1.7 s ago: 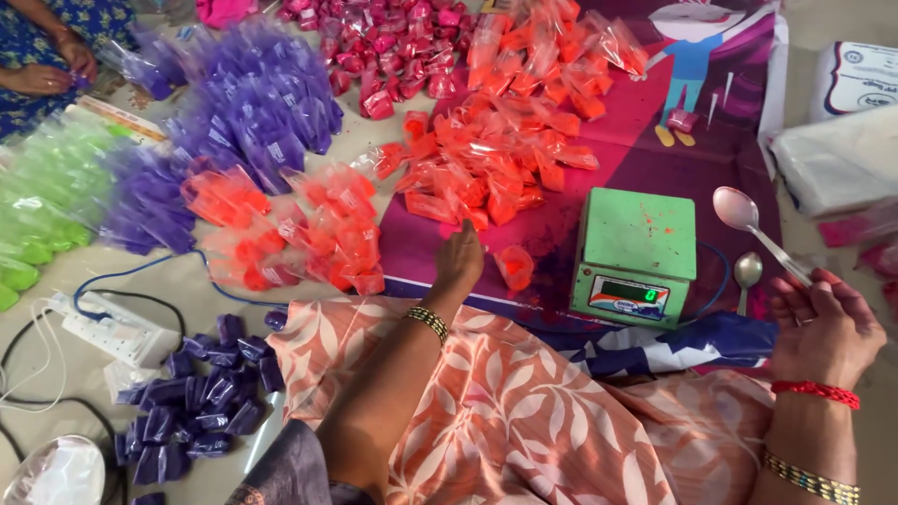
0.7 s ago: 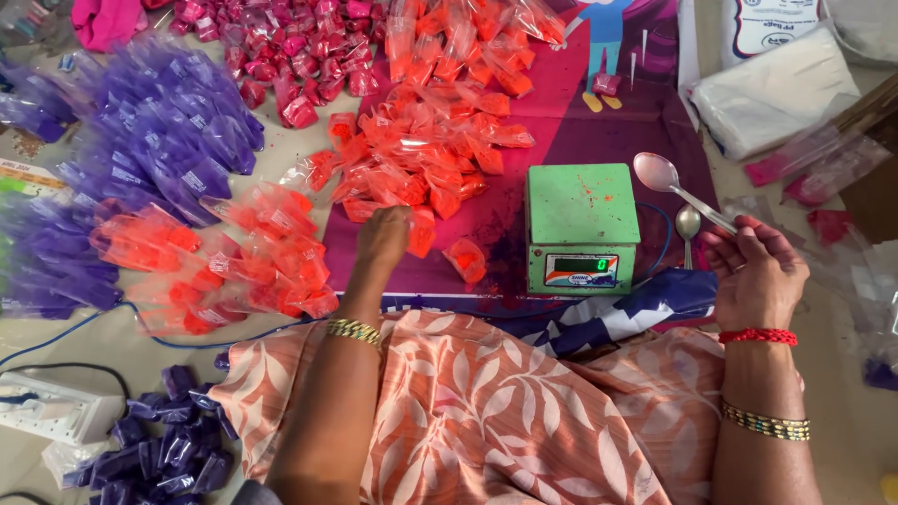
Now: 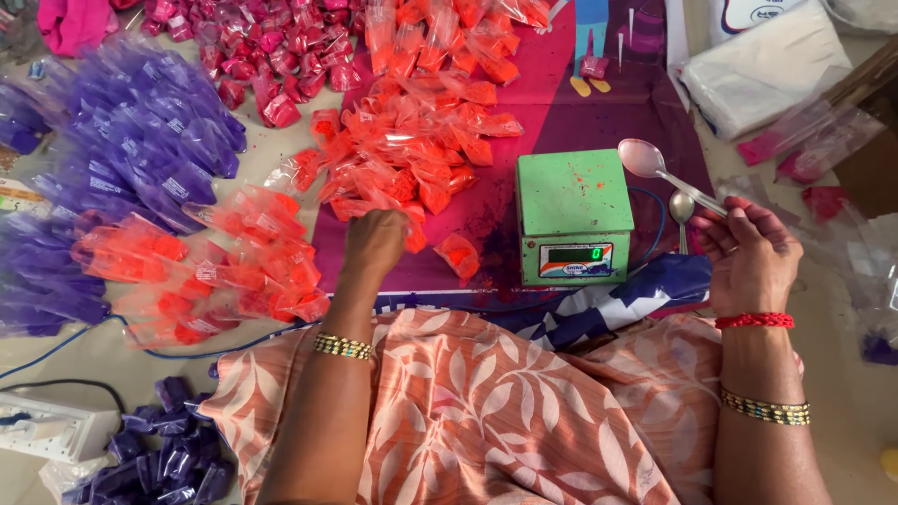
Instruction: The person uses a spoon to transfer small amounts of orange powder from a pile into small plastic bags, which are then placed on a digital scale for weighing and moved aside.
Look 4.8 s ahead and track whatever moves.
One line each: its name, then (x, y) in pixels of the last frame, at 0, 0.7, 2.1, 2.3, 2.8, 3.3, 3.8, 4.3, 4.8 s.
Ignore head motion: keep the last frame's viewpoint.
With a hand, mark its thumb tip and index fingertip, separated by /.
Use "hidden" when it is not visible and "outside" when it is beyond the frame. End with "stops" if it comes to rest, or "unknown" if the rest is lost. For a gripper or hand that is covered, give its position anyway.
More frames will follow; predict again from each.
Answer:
steel spoon: (669, 177) (669, 177) (676, 152) (594, 167) (438, 230) (436, 239) (455, 236) (474, 215) (573, 118)
clear bag of orange powder: (411, 230) (478, 180) (557, 157) stops
open bag of orange powder: (457, 255) (457, 255) (457, 255) (457, 255) (440, 245) stops
left hand: (402, 231)/(404, 234) (484, 160)/(479, 160) (410, 219)/(406, 221) (416, 221)/(422, 225) (421, 226)/(441, 236) (423, 225)/(446, 236) (423, 222)/(444, 235) stops
right hand: (737, 211)/(732, 203) (741, 213)/(732, 203) (742, 198)/(735, 186) (664, 192)/(654, 181) (452, 238)/(445, 220) (446, 241)/(445, 230) (493, 233)/(488, 229) (530, 225)/(522, 220) (636, 125)/(626, 119)

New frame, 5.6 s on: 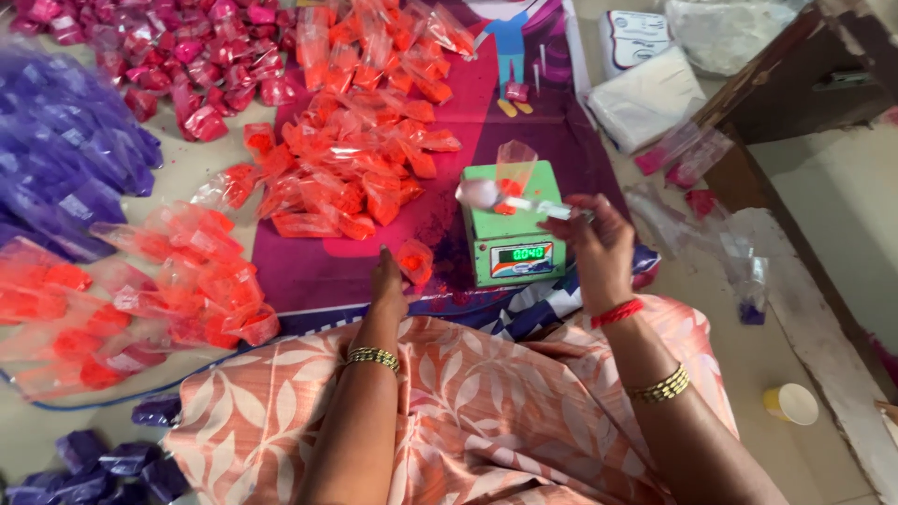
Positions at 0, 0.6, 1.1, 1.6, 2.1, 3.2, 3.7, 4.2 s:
steel spoon: (514, 202) (428, 257) (431, 259) (431, 263) (443, 257) (555, 147) (473, 238) (429, 265)
right hand: (572, 213)/(566, 205) (447, 272)/(433, 248) (449, 271)/(436, 249) (451, 260)/(446, 253) (485, 256)/(477, 253) (598, 181)/(587, 158) (516, 246)/(512, 233) (444, 286)/(433, 260)

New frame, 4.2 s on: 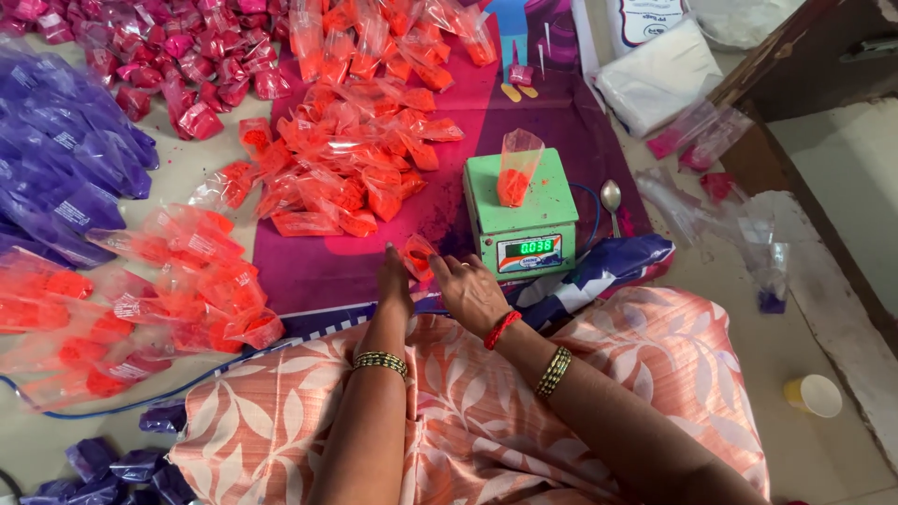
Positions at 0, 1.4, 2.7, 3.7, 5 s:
steel spoon: (432, 261) (450, 250) (452, 254) (560, 150) (589, 142)
open bag of orange powder: (418, 260) (418, 259) (415, 260) (415, 257) (394, 256)
left hand: (387, 245)/(407, 255) (386, 240)/(408, 252) (386, 241)/(408, 254) (383, 243)/(396, 253) (365, 249)/(367, 257)
right hand: (448, 283)/(436, 256) (478, 252)/(475, 243) (491, 255)/(483, 253) (598, 187)/(590, 157) (647, 169)/(637, 159)

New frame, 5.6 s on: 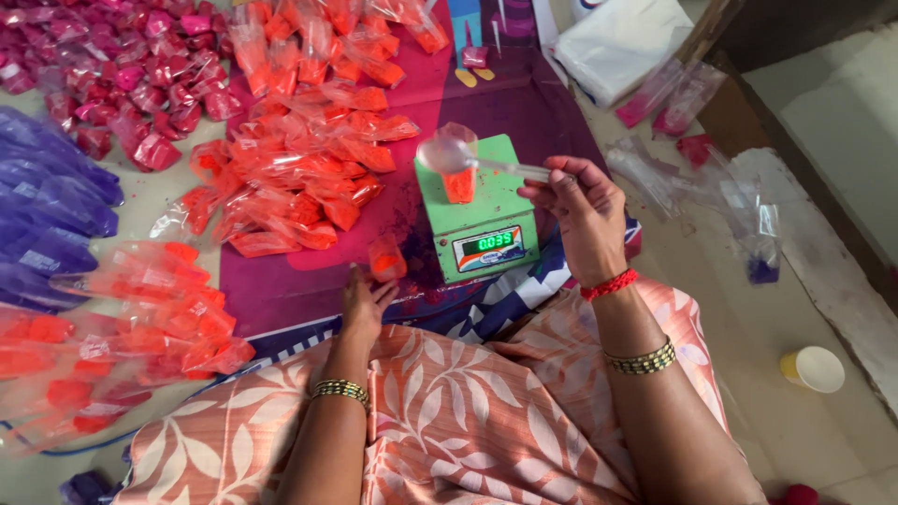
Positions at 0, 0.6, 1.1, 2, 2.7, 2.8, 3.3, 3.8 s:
steel spoon: (488, 163) (400, 260) (399, 266) (491, 137) (527, 129) (560, 126) (565, 118) (532, 128)
open bag of orange powder: (386, 260) (394, 260) (383, 271) (371, 272) stops
left hand: (352, 266)/(367, 270) (371, 263)/(382, 265) (373, 263)/(389, 266) (379, 256)/(393, 259) (368, 257)/(381, 262) (363, 258)/(376, 263) (357, 260)/(368, 264) (351, 249)/(353, 253)
right hand: (559, 172)/(548, 163) (410, 267)/(402, 254) (417, 259)/(411, 252) (559, 151)/(552, 144) (596, 159)/(592, 149) (619, 165)/(617, 155) (626, 156)/(623, 145) (604, 155)/(599, 143)

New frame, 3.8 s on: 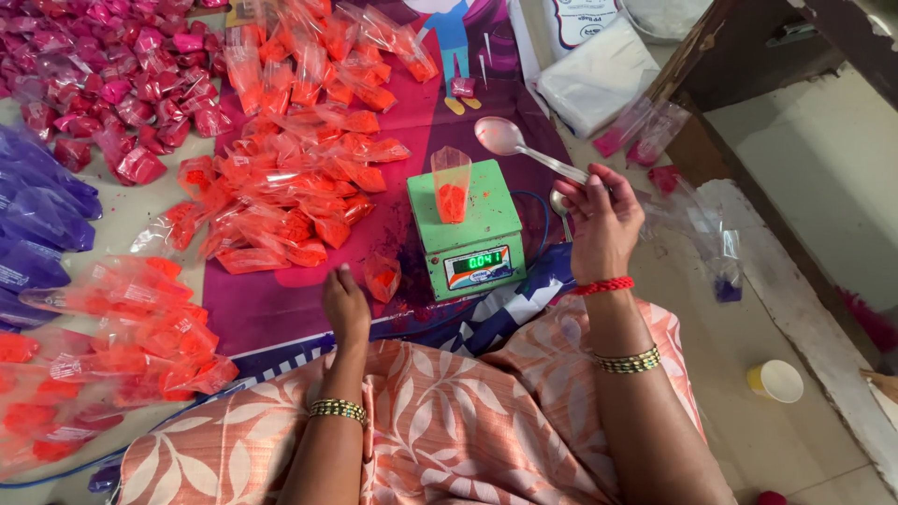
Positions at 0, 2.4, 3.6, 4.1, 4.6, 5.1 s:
steel spoon: (530, 153) (601, 174) (578, 205) (568, 214) (550, 196) (552, 200)
clear bag of orange powder: (171, 229) (171, 229) (183, 241) (181, 241) (158, 207) (332, 301)
left hand: (348, 266)/(349, 271) (144, 252)/(140, 250) (162, 244)/(138, 252) (150, 232)/(146, 236) (103, 186)/(119, 173) (340, 298)/(323, 292)
right hand: (597, 179)/(592, 168) (652, 209)/(640, 200) (643, 224)/(637, 222) (634, 231)/(629, 229) (612, 211)/(608, 203) (611, 218)/(606, 210)

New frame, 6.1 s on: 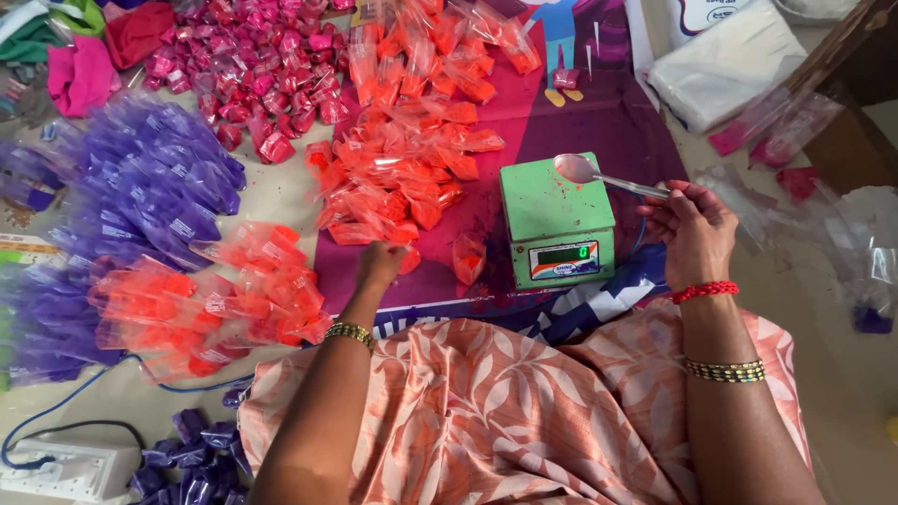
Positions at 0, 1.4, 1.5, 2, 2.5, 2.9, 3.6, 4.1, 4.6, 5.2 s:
steel spoon: (608, 180) (607, 181) (608, 183) (611, 176) (618, 167) (624, 144) (493, 196) (440, 231) (442, 238) (470, 236)
open bag of orange powder: (467, 260) (467, 260) (467, 260) (467, 260) (467, 260) (467, 260) (467, 260) (430, 239) stops
clear bag of orange powder: (404, 257) (416, 271) (411, 266) (495, 185) (530, 182) (528, 155) stops
left hand: (414, 253)/(405, 254) (425, 261)/(413, 260) (406, 246)/(407, 249) (490, 158)/(488, 158) (527, 165)/(519, 164) (386, 244)/(392, 243) (439, 241)/(448, 247) (437, 243)/(453, 247) (439, 243)/(456, 249) (442, 239)/(461, 247)
right hand: (677, 192)/(670, 187) (679, 193)/(668, 188) (680, 193)/(670, 187) (683, 193)/(675, 187) (691, 188)/(683, 182) (691, 174)/(685, 164) (549, 185)/(544, 174) (453, 237)/(441, 220) (455, 231)/(454, 222) (503, 231)/(499, 228)

